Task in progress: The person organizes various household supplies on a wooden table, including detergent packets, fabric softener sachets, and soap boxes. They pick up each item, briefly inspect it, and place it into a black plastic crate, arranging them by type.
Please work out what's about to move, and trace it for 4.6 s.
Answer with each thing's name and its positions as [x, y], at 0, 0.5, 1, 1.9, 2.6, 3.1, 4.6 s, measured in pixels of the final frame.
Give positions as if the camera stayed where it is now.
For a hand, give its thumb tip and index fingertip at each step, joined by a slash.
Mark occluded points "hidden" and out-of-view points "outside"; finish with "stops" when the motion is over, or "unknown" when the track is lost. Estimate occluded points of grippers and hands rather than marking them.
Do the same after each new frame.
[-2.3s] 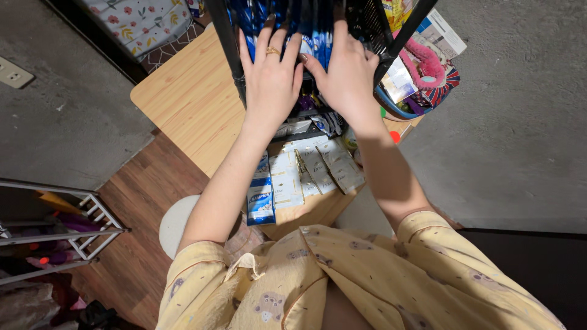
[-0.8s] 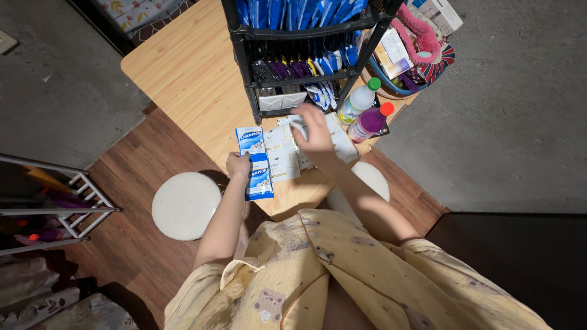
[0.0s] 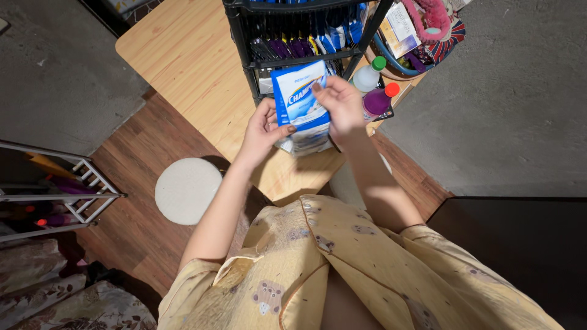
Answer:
blue Champion detergent sachet strip: [302, 99] [309, 106] [297, 98] [264, 108] [291, 120] [286, 118] [427, 33]
left hand: [291, 128]/[285, 113] [291, 117]/[296, 109] [260, 79]/[295, 50] [240, 74]/[229, 35] [287, 100]/[279, 75] [274, 97]/[263, 72] outside
right hand: [315, 89]/[313, 86] [337, 95]/[329, 84] [317, 123]/[322, 93] [323, 146]/[326, 133] [310, 109]/[315, 72] [328, 113]/[311, 113] [403, 61]/[428, 34]

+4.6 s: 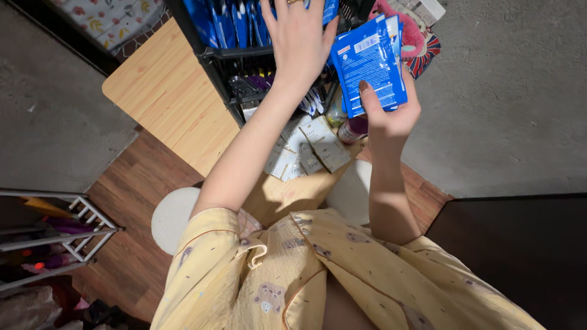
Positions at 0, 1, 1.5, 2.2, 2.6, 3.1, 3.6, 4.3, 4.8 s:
white and gold Dove sachet strip: [281, 160] [281, 160] [281, 160] [281, 160] [264, 160] [271, 157] [279, 142] [274, 139] [275, 135]
left hand: [332, 15]/outside [307, 17]/[289, 2] [302, 51]/[299, 16] [257, 139]/[259, 129] [252, 156]/[252, 150] [252, 145]/[250, 138] [272, 147]/[262, 130] [256, 133]/[263, 128] [279, 151]/[276, 140]

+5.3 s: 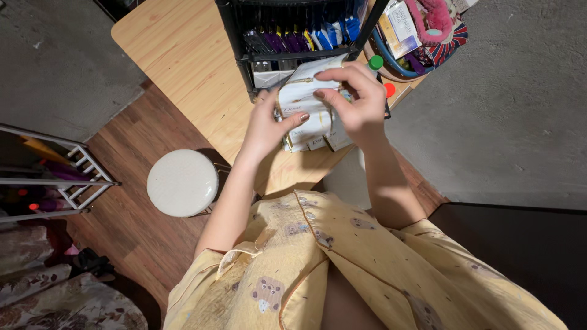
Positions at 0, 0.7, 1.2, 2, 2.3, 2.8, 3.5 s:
white and gold Dove sachet strip: [307, 103] [294, 101] [297, 114] [280, 105] [286, 96] [265, 96] [303, 75]
left hand: [305, 115]/[293, 94] [300, 113]/[288, 85] [306, 127]/[302, 83] [246, 77]/[266, 68] [285, 112]/[289, 81] [251, 79]/[247, 60] [290, 80]/[298, 65]
right hand: [320, 93]/[322, 77] [309, 96]/[310, 89] [303, 87]/[305, 75] [298, 106]/[302, 87] [295, 85]/[310, 71] [314, 140]/[316, 124] [322, 86]/[319, 60]

